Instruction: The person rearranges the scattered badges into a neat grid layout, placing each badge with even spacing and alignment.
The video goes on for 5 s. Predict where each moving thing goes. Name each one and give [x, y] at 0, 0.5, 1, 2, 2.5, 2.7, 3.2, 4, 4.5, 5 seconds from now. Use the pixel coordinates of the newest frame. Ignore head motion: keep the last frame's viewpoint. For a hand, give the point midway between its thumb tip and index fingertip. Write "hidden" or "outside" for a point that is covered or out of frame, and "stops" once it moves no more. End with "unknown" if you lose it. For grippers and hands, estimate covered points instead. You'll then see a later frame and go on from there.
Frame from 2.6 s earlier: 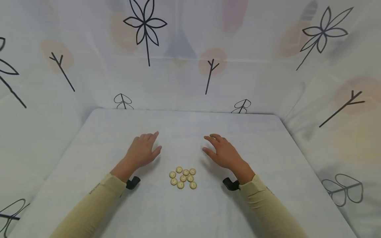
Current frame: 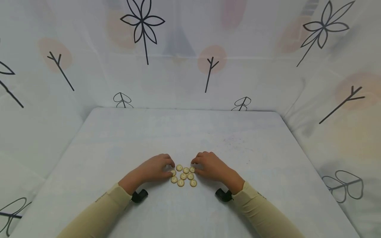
round gold badge: [192, 169] [192, 170] [193, 170] [195, 165] [197, 160] [199, 158] [205, 154] [217, 146] [223, 141] [229, 138]
right hand: [198, 169] [197, 172] [197, 172] [200, 166] [202, 161] [204, 160] [210, 155] [223, 147] [228, 142] [236, 139]

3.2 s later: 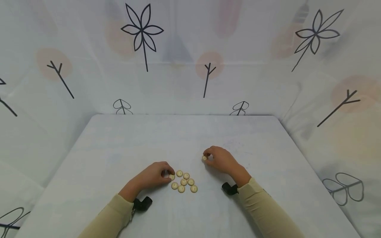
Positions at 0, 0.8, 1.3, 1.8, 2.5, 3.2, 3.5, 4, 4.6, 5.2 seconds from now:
round gold badge: [205, 158] [216, 150] [222, 145] [228, 142] [234, 142] [235, 143] stops
right hand: [210, 159] [222, 151] [228, 146] [235, 142] [241, 142] [241, 144] [242, 144] [242, 145] [239, 144] [230, 148]

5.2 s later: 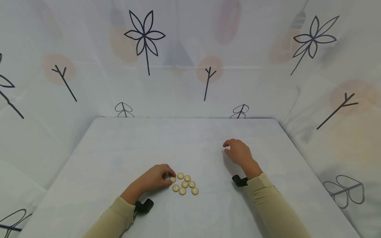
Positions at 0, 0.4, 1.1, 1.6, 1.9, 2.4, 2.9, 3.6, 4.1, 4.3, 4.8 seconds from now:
right hand: [230, 150] [225, 153] [214, 161] [208, 166] [205, 170] [202, 176] [198, 182] stops

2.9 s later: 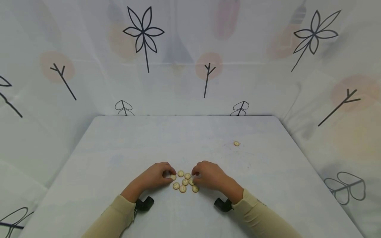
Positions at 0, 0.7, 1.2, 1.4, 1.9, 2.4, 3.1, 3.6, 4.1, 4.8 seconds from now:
round gold badge: [192, 182] [191, 181] [192, 180] [192, 180] [193, 179] [196, 173] [204, 163] [209, 157] [213, 153] [218, 149]
right hand: [198, 180] [196, 183] [197, 183] [197, 183] [198, 181] [200, 174] [207, 164] [212, 159] [217, 154] [223, 150]

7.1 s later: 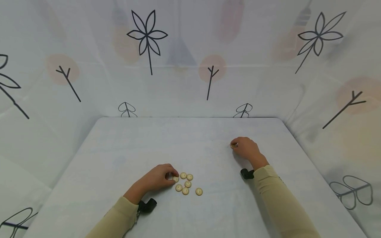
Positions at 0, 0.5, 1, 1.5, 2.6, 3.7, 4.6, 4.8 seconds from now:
right hand: [239, 147] [237, 146] [236, 145] [233, 147] [219, 160] [208, 174] [202, 189] [202, 191]

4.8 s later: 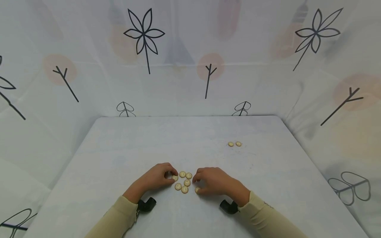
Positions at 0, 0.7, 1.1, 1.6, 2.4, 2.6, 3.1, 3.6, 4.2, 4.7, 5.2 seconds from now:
round gold badge: [198, 190] [198, 190] [198, 189] [198, 186] [200, 175] [202, 172] [205, 165] [208, 159] [211, 153] [213, 150] [216, 147]
right hand: [201, 189] [202, 193] [202, 193] [202, 188] [205, 177] [207, 174] [209, 168] [212, 162] [215, 155] [216, 152] [219, 149]

